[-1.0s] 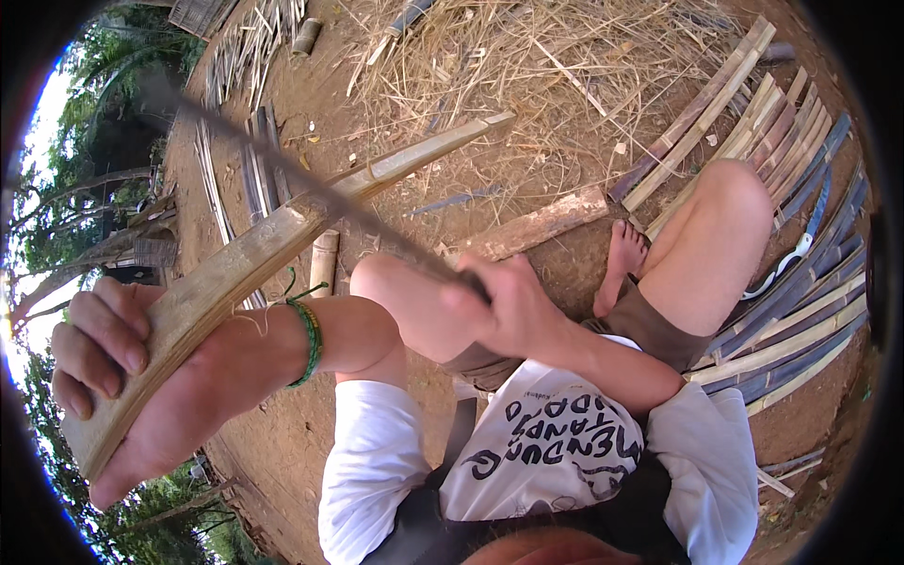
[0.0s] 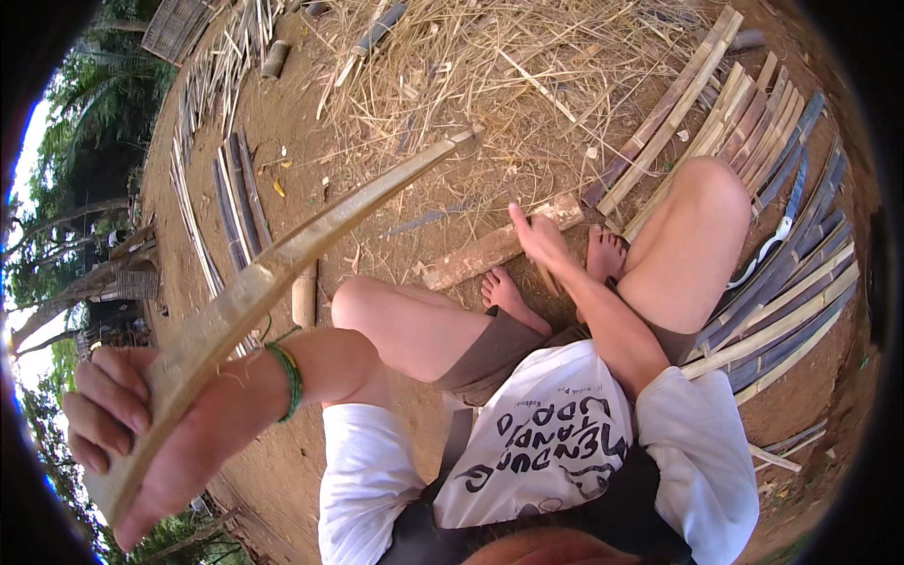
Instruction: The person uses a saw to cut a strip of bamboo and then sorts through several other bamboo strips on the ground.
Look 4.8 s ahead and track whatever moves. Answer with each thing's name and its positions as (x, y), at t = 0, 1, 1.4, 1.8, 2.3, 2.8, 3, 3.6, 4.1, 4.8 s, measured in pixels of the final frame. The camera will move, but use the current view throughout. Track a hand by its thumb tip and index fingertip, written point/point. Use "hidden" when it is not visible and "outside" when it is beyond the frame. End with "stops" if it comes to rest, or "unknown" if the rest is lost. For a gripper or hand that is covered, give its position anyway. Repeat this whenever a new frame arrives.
long split bamboo strip: (282, 263) (206, 257) (157, 135) outside (348, 53) (238, 256) (230, 231) (269, 223) (274, 223) (261, 213)
machete with wooden handle: (517, 206) (380, 174) (347, 33) hidden outside (522, 167) (504, 191) (471, 217) (501, 215) (506, 218)
left hand: (145, 546)/(104, 458) (78, 439)/(55, 349) unknown
right hand: (505, 213)/(516, 246) (396, 284)/(413, 259) (314, 139)/(350, 96) outside outside (501, 183)/(502, 196) (498, 202)/(504, 225) (472, 224)/(489, 246) (497, 220)/(516, 244) (505, 226)/(521, 248)

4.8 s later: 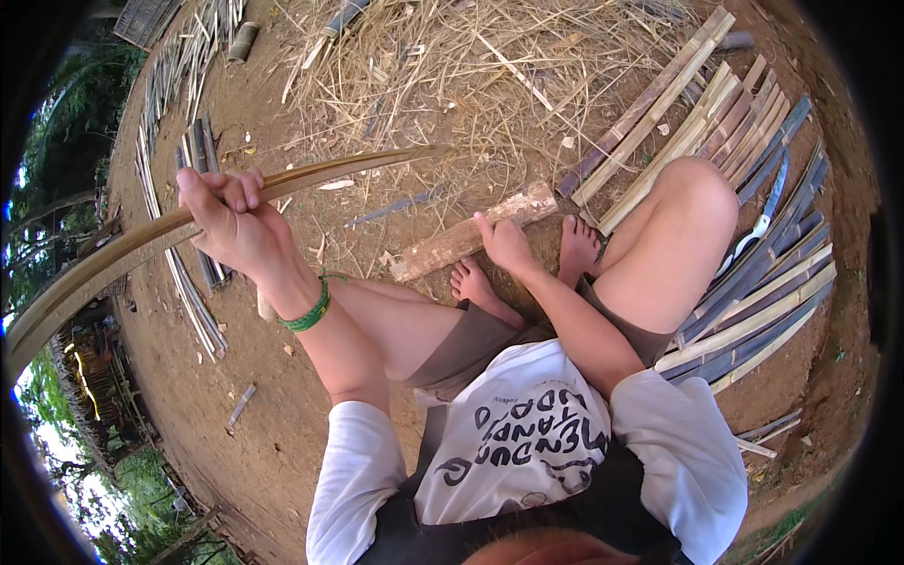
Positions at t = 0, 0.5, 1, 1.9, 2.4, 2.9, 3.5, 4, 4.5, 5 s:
long split bamboo strip: (219, 209) (220, 191) (237, 190) (247, 194) (249, 186) (235, 183) (247, 186) (245, 186) (244, 184) (233, 198)
machete with wooden handle: (480, 206) (413, 198) (459, 206) (476, 199) (486, 198) (481, 199) (455, 210) (472, 198) (487, 198) (442, 196)
left hand: (179, 178)/(219, 185) (125, 223)/(155, 150) (115, 271)/(160, 194) (130, 300)/(181, 217) (131, 288)/(183, 204) (119, 257)/(171, 181) (114, 253)/(169, 177) (114, 252)/(173, 174) (120, 248)/(173, 170) (125, 314)/(165, 203)
right hand: (479, 214)/(495, 237) (431, 233)/(450, 251) (458, 217)/(477, 240) (472, 209)/(487, 237) (481, 206)/(495, 230) (481, 207)/(493, 236) (461, 215)/(468, 237) (468, 207)/(481, 235) (481, 203)/(496, 228) (451, 208)/(468, 238)

